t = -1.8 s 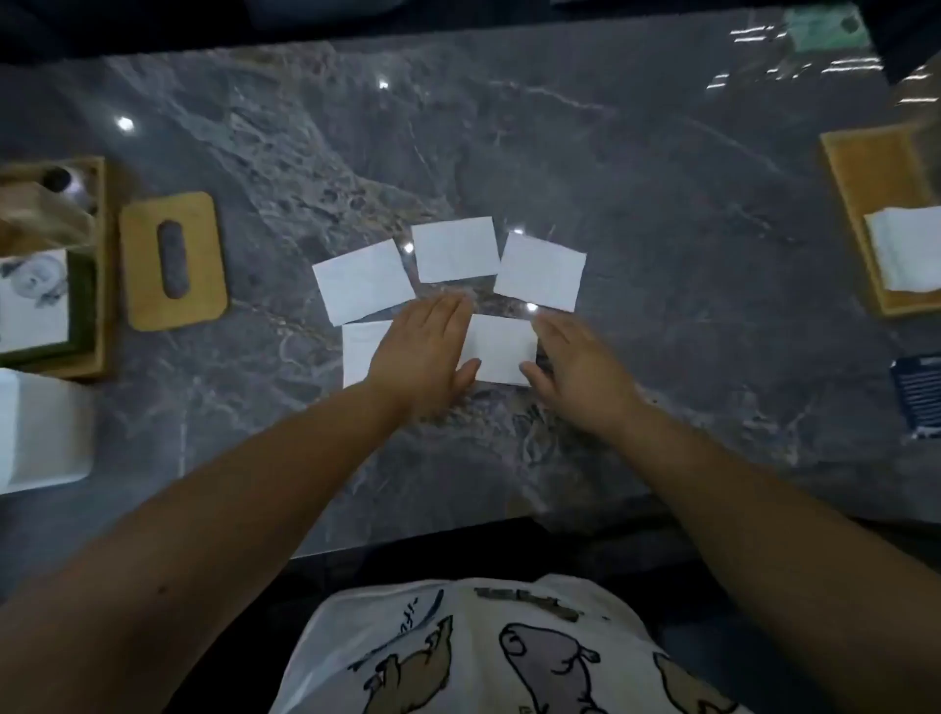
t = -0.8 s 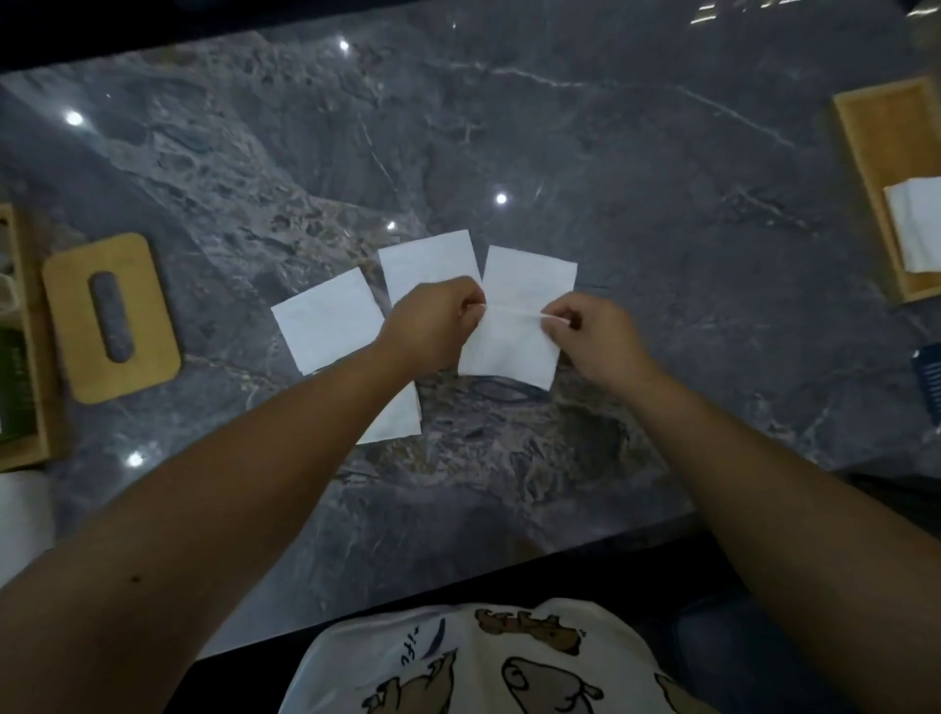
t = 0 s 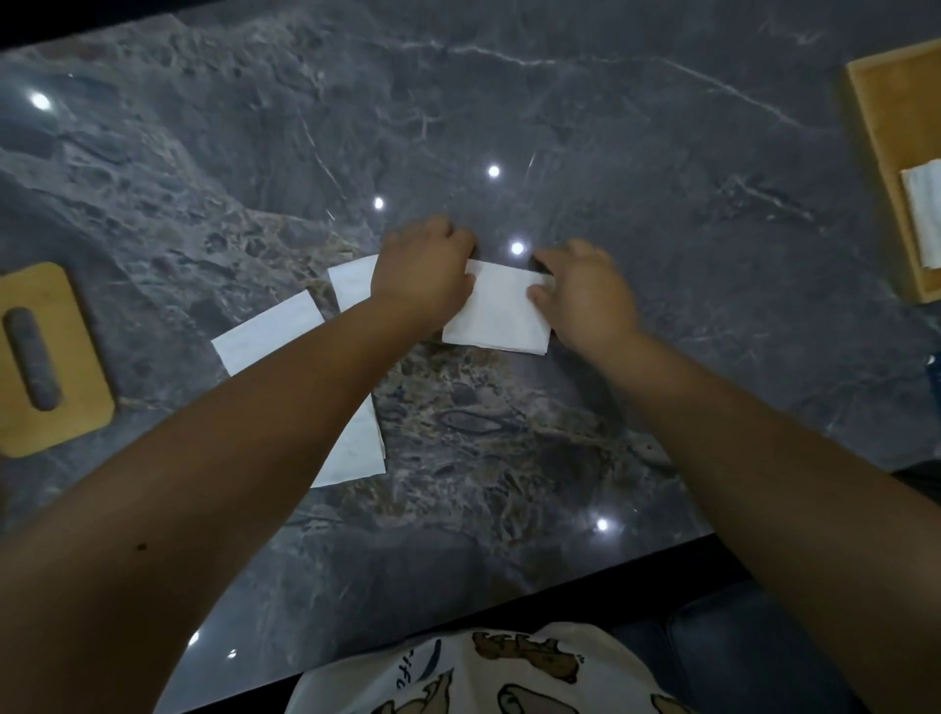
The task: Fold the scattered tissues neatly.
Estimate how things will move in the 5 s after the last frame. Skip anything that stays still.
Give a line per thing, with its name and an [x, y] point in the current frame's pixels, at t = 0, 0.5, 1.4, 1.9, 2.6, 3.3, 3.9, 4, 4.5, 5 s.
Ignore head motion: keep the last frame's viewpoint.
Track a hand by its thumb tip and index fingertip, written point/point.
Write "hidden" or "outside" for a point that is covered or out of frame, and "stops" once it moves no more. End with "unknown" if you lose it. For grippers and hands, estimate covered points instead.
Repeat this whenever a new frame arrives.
white folded tissue: [498, 308] [496, 313] [394, 296] [399, 291] [390, 305] [273, 359] [290, 347] [291, 347] [279, 358] [310, 448]
left hand: [469, 265]/[466, 243] [464, 274]/[465, 269] [338, 264]/[340, 261] [347, 265]/[335, 242] [338, 276]/[338, 263] [203, 343]/[213, 339] [232, 339]/[220, 315] [231, 339]/[228, 320] [219, 352]/[215, 325] [249, 418]/[258, 403]
right hand: [536, 282]/[538, 258] [530, 293]/[530, 272] [416, 257]/[422, 265] [419, 255]/[418, 216] [413, 271]/[411, 265] [275, 318]/[276, 305] [296, 309]/[278, 280] [296, 307]/[280, 279] [284, 327]/[273, 295] [336, 410]/[329, 413]

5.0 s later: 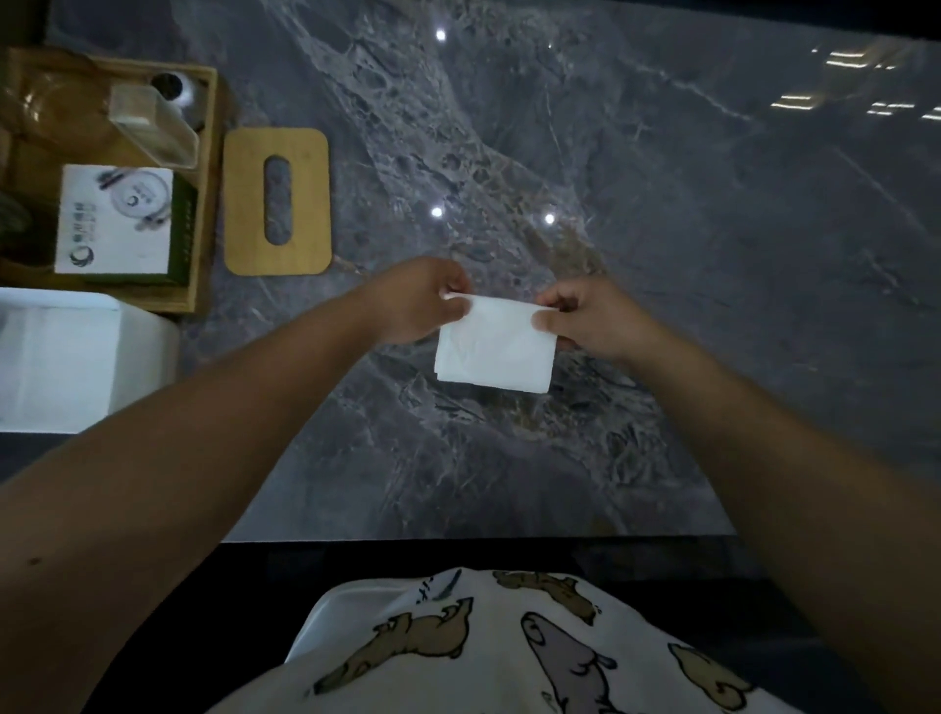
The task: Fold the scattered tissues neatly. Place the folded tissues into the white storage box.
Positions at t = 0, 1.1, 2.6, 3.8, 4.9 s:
white folded tissue: [496, 343] [498, 341] [489, 323] [429, 380] [292, 385]
left hand: [469, 298]/[468, 292] [469, 306]/[466, 294] [458, 292]/[460, 282] [398, 398]/[404, 377] [209, 414]/[222, 408]
right hand: [534, 317]/[529, 317] [529, 322]/[532, 294] [514, 301]/[517, 291] [448, 386]/[434, 357] [303, 345]/[287, 342]

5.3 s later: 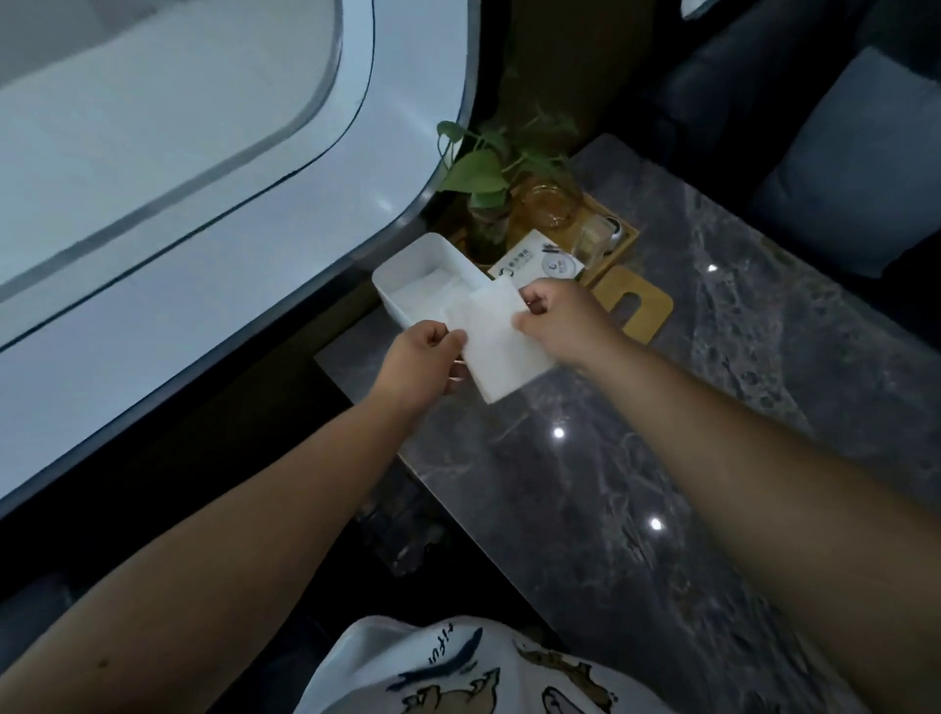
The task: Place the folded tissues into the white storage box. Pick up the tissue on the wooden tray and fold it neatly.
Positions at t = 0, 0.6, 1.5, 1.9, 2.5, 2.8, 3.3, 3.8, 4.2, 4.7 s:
white folded tissue: [500, 339] [452, 321] [441, 310] stops
left hand: [461, 330]/[463, 348] [424, 315]/[418, 335] [426, 307]/[413, 311] [512, 335]/[514, 269] [773, 564]/[775, 476] outside outside outside outside outside
right hand: [513, 312]/[511, 301] [462, 296]/[463, 283] [465, 312]/[472, 315] [555, 364]/[581, 324] [811, 620]/[877, 582] outside outside outside outside outside

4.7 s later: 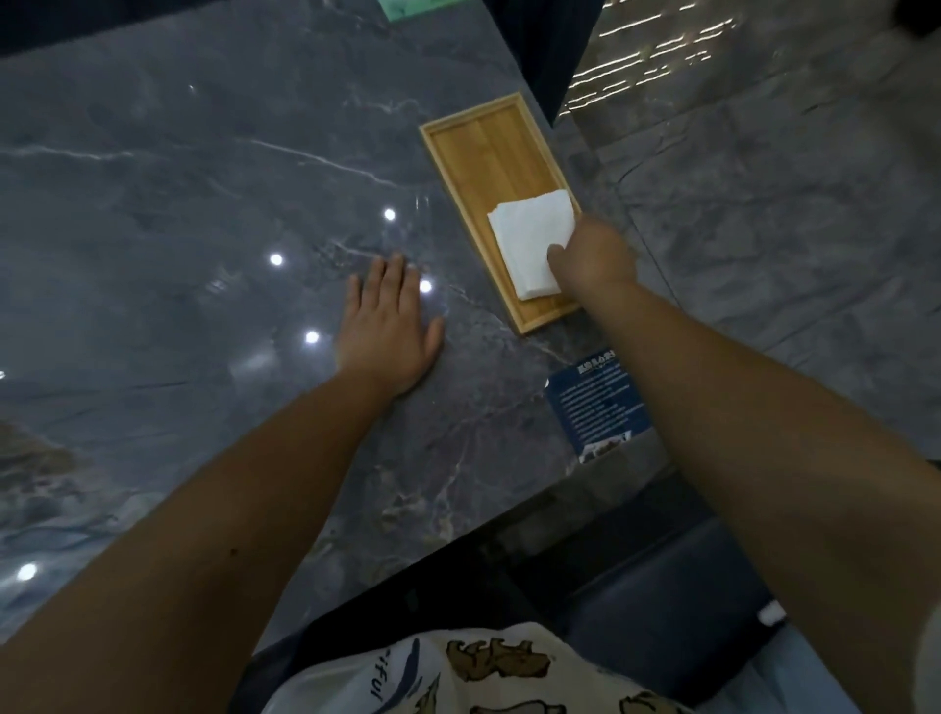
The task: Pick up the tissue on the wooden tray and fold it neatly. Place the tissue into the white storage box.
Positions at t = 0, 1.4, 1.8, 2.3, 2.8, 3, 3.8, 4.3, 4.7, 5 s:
thick stack of white tissues: [532, 243] [539, 237] [451, 243] [119, 434] outside outside outside outside outside outside
left hand: [437, 317]/[406, 268] [433, 316]/[407, 266] [364, 247]/[406, 270] [73, 444]/[80, 435] outside outside outside outside outside outside
right hand: [556, 242]/[578, 224] [540, 237]/[554, 222] [463, 256]/[455, 229] [117, 444]/[130, 406] outside outside outside outside outside outside

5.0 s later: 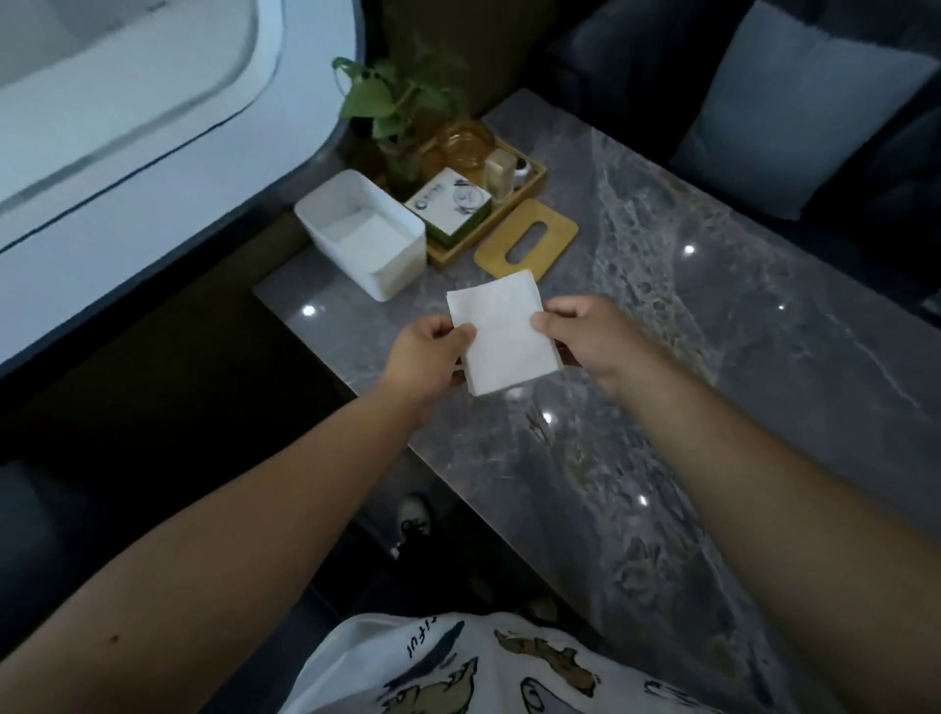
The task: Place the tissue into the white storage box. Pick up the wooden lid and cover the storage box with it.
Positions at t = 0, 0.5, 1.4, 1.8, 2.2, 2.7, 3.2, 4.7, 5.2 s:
thick stack of white tissues: [504, 333] [363, 229] [366, 242] [366, 233] stops
slotted wooden lid: [526, 243] [526, 243] [526, 243] [526, 243] [526, 243] [526, 243] [526, 243] [539, 332] [534, 337]
left hand: [468, 325]/[474, 332] [333, 228]/[336, 235] [345, 236]/[336, 254] [350, 232]/[344, 232] [349, 238]/[348, 238] [338, 212]/[333, 217] [446, 263]/[454, 223] [510, 342]/[501, 332] [498, 321]/[507, 326]
right hand: [532, 317]/[524, 318] [379, 203]/[391, 197] [384, 222]/[389, 214] [378, 252]/[382, 241] [379, 271]/[407, 260] [388, 217]/[399, 227] [488, 283]/[509, 268] [559, 365]/[556, 366] [568, 344]/[553, 341]

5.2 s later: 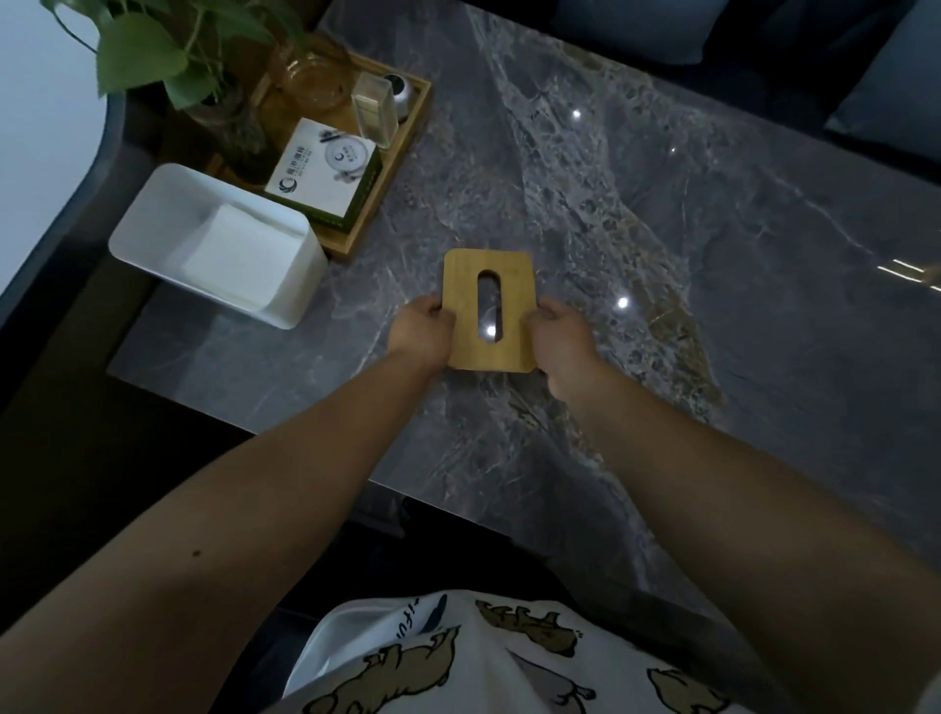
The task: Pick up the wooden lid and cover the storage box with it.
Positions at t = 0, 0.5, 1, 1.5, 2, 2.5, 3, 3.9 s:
slotted wooden lid: [490, 309] [370, 232] [215, 233] [207, 234] [207, 235] stops
left hand: [446, 311]/[456, 309] [325, 261]/[309, 229] [196, 276]/[158, 272] [200, 273]/[157, 268] [198, 272]/[152, 270] [195, 276]/[149, 274] [208, 281]/[151, 275] [275, 286]/[213, 253]
right hand: [535, 313]/[516, 312] [414, 201]/[420, 183] [218, 181]/[226, 167] [212, 181]/[214, 167] [215, 181]/[219, 169] [218, 185]/[219, 172] [229, 196]/[234, 185] [246, 211]/[264, 198]

